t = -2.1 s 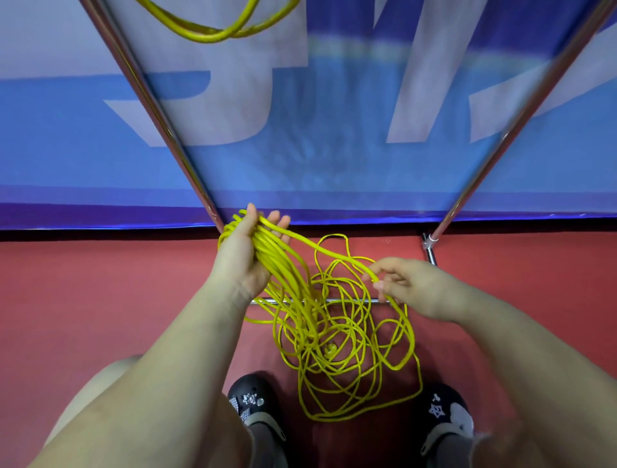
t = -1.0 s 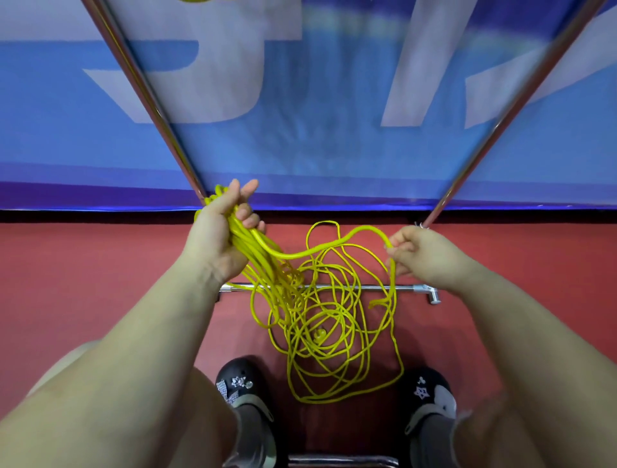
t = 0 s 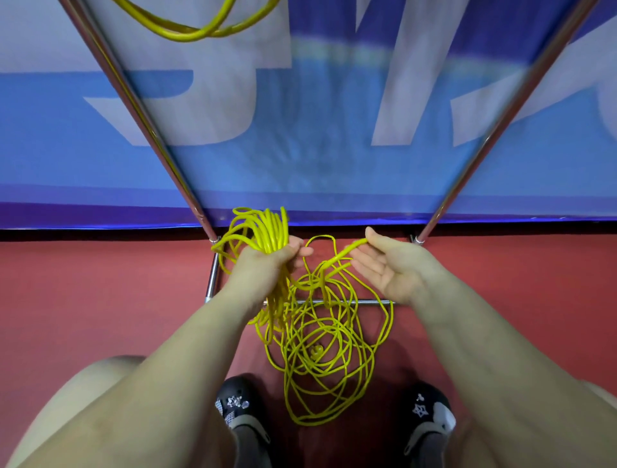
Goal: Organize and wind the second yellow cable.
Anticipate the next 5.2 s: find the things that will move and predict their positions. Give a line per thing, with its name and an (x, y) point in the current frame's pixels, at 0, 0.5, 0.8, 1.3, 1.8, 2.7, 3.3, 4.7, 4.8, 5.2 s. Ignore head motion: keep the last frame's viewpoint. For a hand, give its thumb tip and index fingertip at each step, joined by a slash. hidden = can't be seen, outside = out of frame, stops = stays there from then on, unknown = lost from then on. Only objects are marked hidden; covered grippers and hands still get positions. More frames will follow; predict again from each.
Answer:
long yellow cable: (287, 304) (313, 301) (303, 300) (293, 302) (283, 304) (318, 311) (304, 313) (311, 314) (311, 313) (298, 315)
left hand: (297, 241)/(304, 242) (330, 261)/(335, 262) (319, 244)/(325, 249) (262, 220)/(267, 229) (278, 232)/(284, 225) (335, 286)/(342, 285) (284, 233)/(295, 241) (302, 237)/(312, 235) (301, 235)/(310, 234) (268, 225)/(277, 228)
right hand: (359, 231)/(358, 238) (368, 229)/(362, 234) (344, 231)/(337, 232) (327, 308)/(347, 314) (337, 249)/(343, 248) (397, 218)/(390, 219) (325, 309)/(330, 300) (325, 257)/(321, 264) (321, 259)/(325, 277) (337, 312)/(350, 315)

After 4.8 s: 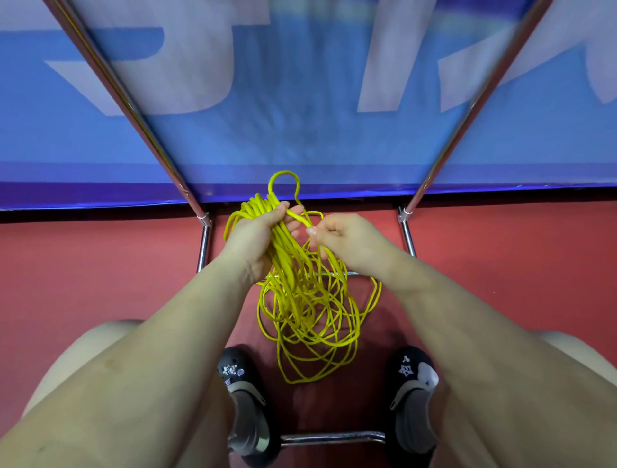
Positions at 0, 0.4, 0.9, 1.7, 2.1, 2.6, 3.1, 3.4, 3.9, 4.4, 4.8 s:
long yellow cable: (297, 280) (285, 282) (280, 267) (297, 269) (310, 278) (315, 277) (294, 271) (291, 272) (290, 273) (283, 267) (262, 264)
left hand: (286, 204)/(294, 203) (252, 195)/(261, 197) (210, 171)/(226, 172) (314, 227)/(320, 228) (334, 248)/(338, 240) (338, 247)/(346, 241) (282, 198)/(291, 202) (265, 193)/(274, 193) (251, 193)/(259, 190) (215, 180)/(224, 174) (221, 183)/(223, 179)
right hand: (306, 227)/(311, 245) (324, 279)/(336, 281) (351, 263)/(358, 266) (345, 191)/(342, 189) (359, 194)/(358, 197) (341, 192)/(353, 219) (304, 247)/(316, 248) (305, 252)/(324, 258) (333, 273)/(354, 272) (361, 257)/(371, 265) (364, 225)/(362, 221)

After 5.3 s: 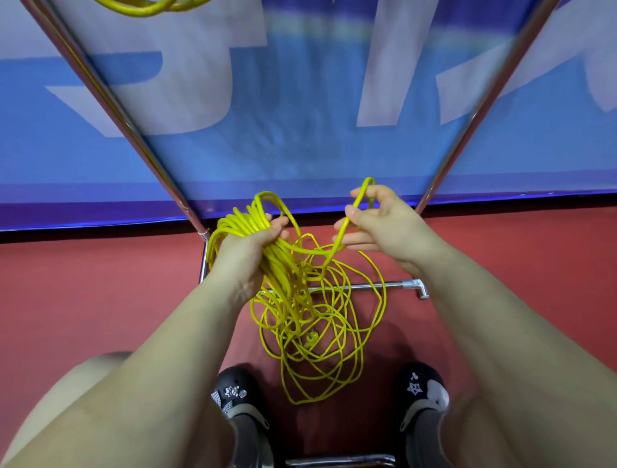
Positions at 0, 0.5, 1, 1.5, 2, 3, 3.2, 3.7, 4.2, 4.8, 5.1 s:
long yellow cable: (289, 288) (312, 290) (319, 297) (312, 295) (304, 298) (293, 295) (294, 295) (313, 303) (303, 299) (298, 300) (307, 298)
left hand: (282, 226)/(282, 217) (333, 257)/(337, 255) (346, 283)/(352, 270) (333, 267)/(334, 258) (295, 228)/(309, 224) (291, 226)/(292, 223) (311, 252)/(313, 249) (334, 277)/(341, 277) (296, 232)/(303, 235) (314, 240)/(317, 239) (334, 260)/(339, 257)
right hand: (346, 206)/(349, 194) (371, 200)/(372, 203) (372, 193)/(395, 188) (363, 199)/(364, 202) (311, 265)/(313, 260) (324, 248)/(318, 239) (332, 214)/(332, 209) (358, 203)/(364, 208) (316, 276)/(323, 272) (324, 223)/(329, 226) (336, 214)/(338, 217)

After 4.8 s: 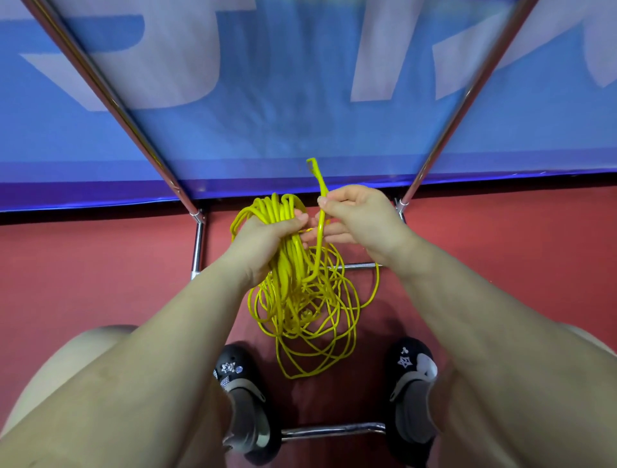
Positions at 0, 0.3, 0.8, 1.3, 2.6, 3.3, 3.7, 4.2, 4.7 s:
long yellow cable: (291, 275) (300, 274) (298, 275) (292, 267) (267, 268) (293, 271) (283, 269) (275, 268) (268, 269)
left hand: (306, 216)/(310, 215) (327, 235)/(332, 233) (300, 211)/(308, 218) (284, 195)/(298, 201) (267, 220)/(269, 216) (309, 248)/(314, 245) (280, 213)/(289, 212) (259, 201)/(265, 198) (268, 205)/(277, 212)
right hand: (316, 199)/(321, 201) (328, 190)/(331, 193) (300, 227)/(313, 240) (297, 221)/(306, 226) (337, 200)/(336, 208) (355, 179)/(354, 184) (291, 253)/(297, 245) (299, 248)/(308, 249) (321, 200)/(318, 193)

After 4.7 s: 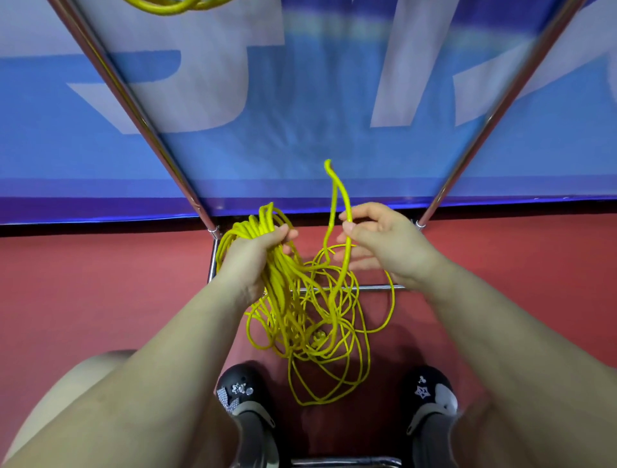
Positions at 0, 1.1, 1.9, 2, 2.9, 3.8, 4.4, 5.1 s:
long yellow cable: (287, 291) (307, 297) (294, 295) (299, 295) (314, 296) (302, 291) stops
left hand: (289, 228)/(298, 234) (306, 237)/(314, 236) (280, 220)/(284, 222) (290, 226)/(296, 231) (322, 248)/(327, 257) (301, 229)/(314, 232) (304, 220)/(307, 237) (305, 218)/(317, 229)
right hand: (342, 225)/(340, 218) (318, 279)/(321, 271) (340, 255)/(335, 243) (338, 242)/(330, 231) (365, 197)/(364, 197) (343, 271)/(339, 265) (301, 269)/(315, 266) (325, 246)/(330, 245)

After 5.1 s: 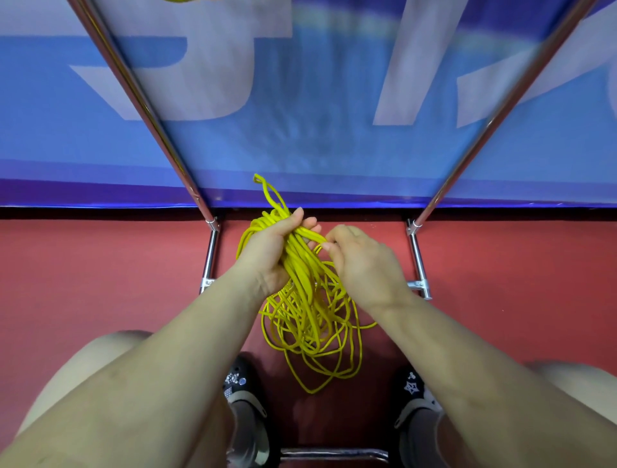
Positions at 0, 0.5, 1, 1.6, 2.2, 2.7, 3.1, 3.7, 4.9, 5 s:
long yellow cable: (304, 286) (292, 281) (286, 275) (274, 274) (303, 277) (313, 281) (303, 285) (292, 280) (311, 285) (314, 285)
left hand: (305, 212)/(317, 223) (281, 202)/(285, 210) (242, 193)/(242, 188) (277, 228)/(272, 210) (318, 239)/(316, 232) (333, 250)/(332, 246) (311, 230)/(307, 223) (292, 216)/(288, 223) (324, 259)/(329, 250) (328, 257)/(335, 256)
right hand: (325, 240)/(329, 239) (317, 272)/(336, 287) (370, 298)/(378, 307) (364, 218)/(365, 223) (369, 213)/(367, 214) (362, 200)/(351, 196) (313, 263)/(316, 261) (319, 256)/(339, 278) (372, 210)/(372, 211) (377, 212)/(376, 211)

